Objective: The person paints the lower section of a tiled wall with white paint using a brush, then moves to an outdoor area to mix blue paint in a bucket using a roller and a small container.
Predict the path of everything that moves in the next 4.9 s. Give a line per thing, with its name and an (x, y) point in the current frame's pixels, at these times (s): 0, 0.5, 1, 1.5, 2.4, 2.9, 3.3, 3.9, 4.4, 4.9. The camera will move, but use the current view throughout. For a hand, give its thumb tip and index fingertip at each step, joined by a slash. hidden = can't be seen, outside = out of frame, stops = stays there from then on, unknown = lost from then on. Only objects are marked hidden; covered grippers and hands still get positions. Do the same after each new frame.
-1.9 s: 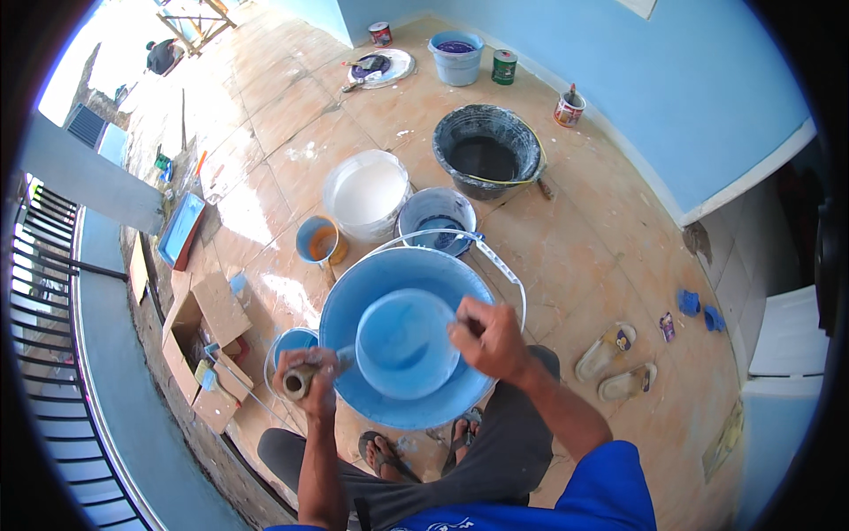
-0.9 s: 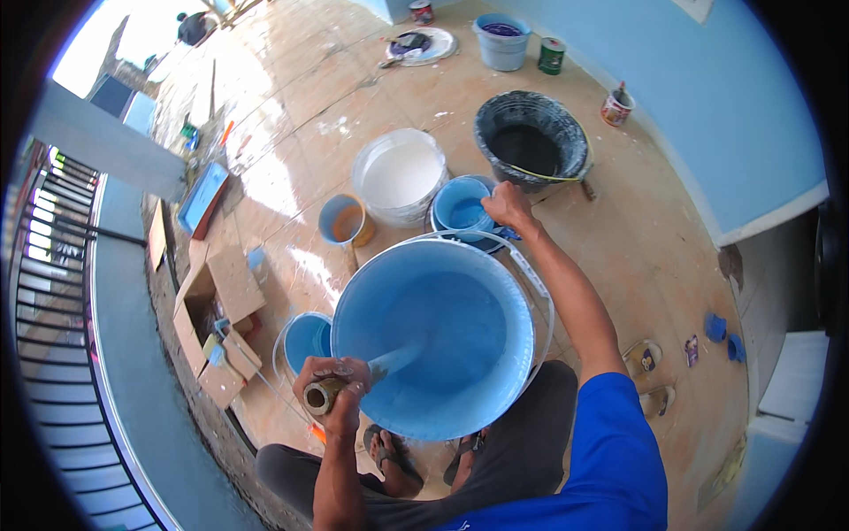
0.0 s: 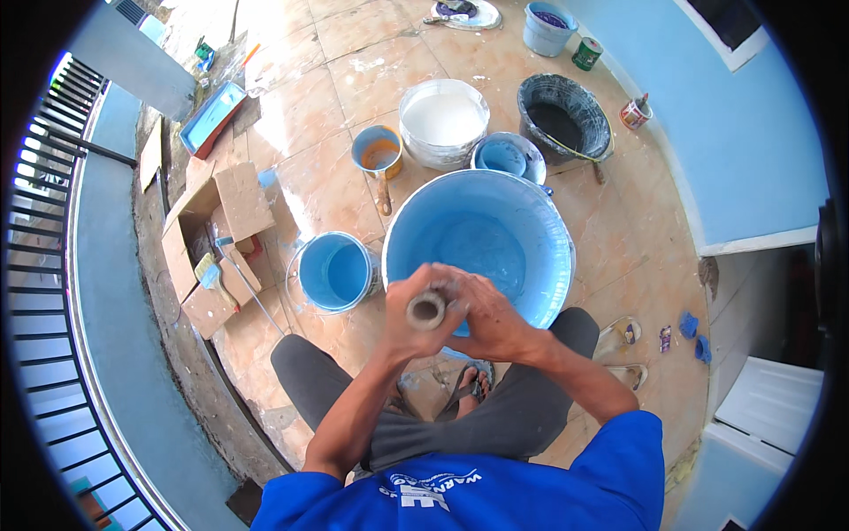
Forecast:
bamboo stirring stick: (430, 305) (488, 212) (457, 313) (440, 250) (407, 259) (430, 210) (431, 187) (435, 193) (430, 193) (436, 195)
blue and white long-handled brush: (543, 190) (543, 190) (543, 190) (543, 190) (553, 184) (523, 241) (470, 242) (457, 245) (446, 247) (446, 302)
left hand: (463, 311)/(454, 281) (417, 216)/(401, 183) (436, 318)/(435, 263) (461, 262)/(455, 229) (436, 259)/(422, 231) (443, 230)/(436, 196) (445, 207)/(433, 175) (449, 214)/(439, 183) stops
right hand: (448, 316)/(444, 265) (457, 201)/(470, 204) (420, 307)/(438, 302) (556, 175)/(565, 172) (559, 202)/(565, 203) (618, 279)/(609, 270) (507, 259)/(509, 261) (484, 318)/(485, 316) (465, 266)/(466, 266) (471, 312)/(469, 310)

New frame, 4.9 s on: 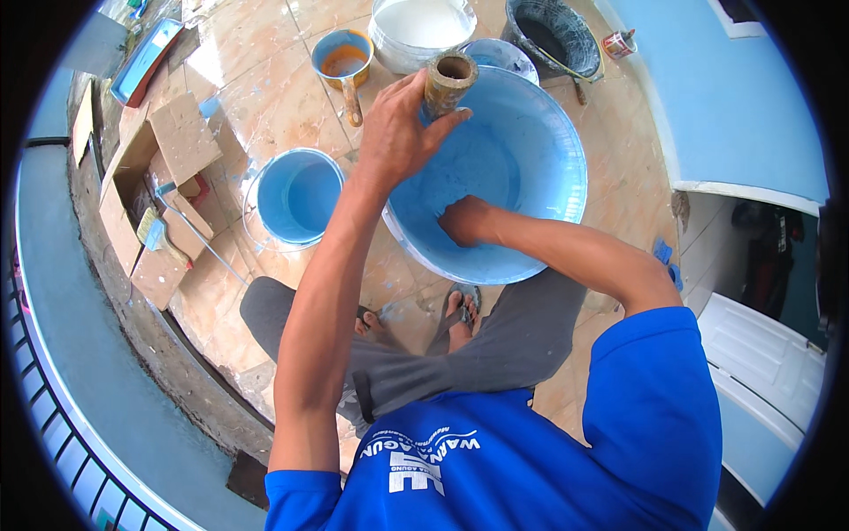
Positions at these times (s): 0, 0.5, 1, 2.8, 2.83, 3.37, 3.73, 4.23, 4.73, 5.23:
bamboo stirring stick: (444, 90) (443, 90) (450, 89) (433, 95) (433, 93) (427, 93) (437, 92) (448, 87) (448, 90) (442, 87)
blue and white long-handled brush: (440, 220) (497, 157) (471, 175) (485, 182) (485, 167) (457, 172) (462, 159) (468, 141) (467, 137) (466, 133)
right hand: (463, 230)/(459, 228) (516, 167)/(516, 168) (487, 195)/(486, 195) (502, 191)/(499, 193) (509, 178)/(506, 181) (473, 202)/(467, 197) (486, 241)/(478, 238) (483, 162)/(483, 164) (472, 244)/(471, 242) (491, 149)/(492, 148)

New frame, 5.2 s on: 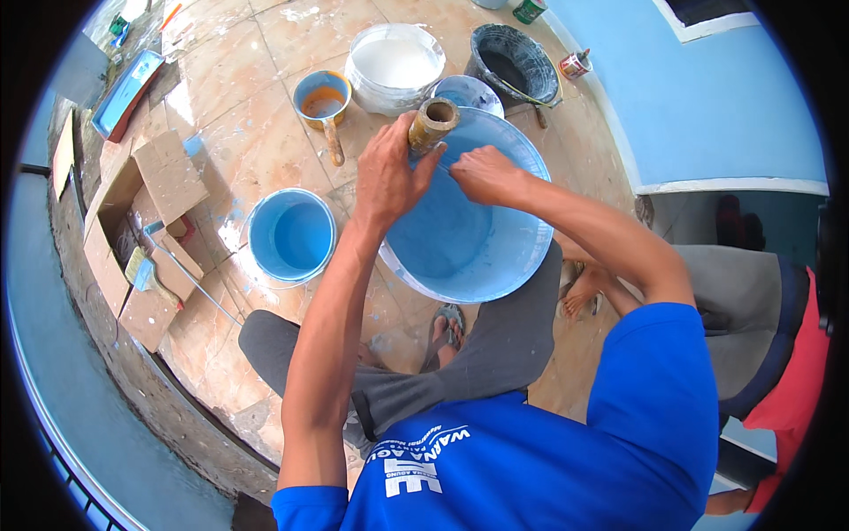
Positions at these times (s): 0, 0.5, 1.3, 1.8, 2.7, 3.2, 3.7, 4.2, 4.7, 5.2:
bamboo stirring stick: (430, 130) (435, 131) (438, 128) (448, 130) (436, 133) (434, 135) (428, 130) (430, 130) stops
blue and white long-handled brush: (446, 169) (449, 221) (451, 242) (452, 255) (437, 239) (461, 208) (459, 224) (456, 239) (454, 191) (428, 250)
right hand: (469, 182)/(469, 181) (466, 242)/(464, 237) (458, 195)/(458, 196) (458, 259)/(457, 261) (454, 252)/(445, 244) (480, 213)/(481, 213) (459, 229)/(458, 227) (473, 240)/(469, 239) (465, 212)/(464, 210) (438, 253)/(436, 256)

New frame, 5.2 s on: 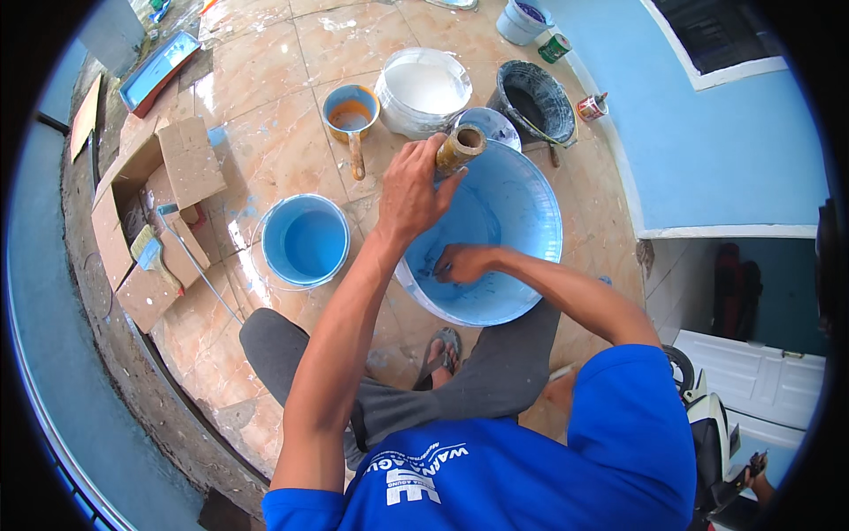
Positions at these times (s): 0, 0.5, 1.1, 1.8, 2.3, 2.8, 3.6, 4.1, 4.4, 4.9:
bamboo stirring stick: (456, 151) (457, 154) (445, 154) (412, 267) (449, 326) (470, 334) (473, 333) (476, 280) (459, 238) (443, 213)
blue and white long-handled brush: (434, 272) (464, 210) (437, 278) (455, 266) (469, 257) (458, 236) (440, 204) (459, 246) (470, 271) (462, 276)
left hand: (459, 170)/(448, 143) (462, 176)/(450, 139) (458, 175)/(448, 150) (429, 256)/(432, 239) (474, 315)/(463, 300) (492, 322)/(478, 311) (488, 317)/(479, 310) (503, 278)/(487, 260) (463, 244)/(462, 222) (468, 218)/(447, 196)
right hand: (444, 276)/(441, 279) (479, 226)/(476, 225) (445, 282)/(441, 282) (443, 238)/(437, 234) (490, 265)/(489, 267) (435, 233)/(434, 228) (458, 227)/(459, 229) (458, 264)/(451, 261) (484, 273)/(480, 272) (457, 239)/(456, 240)

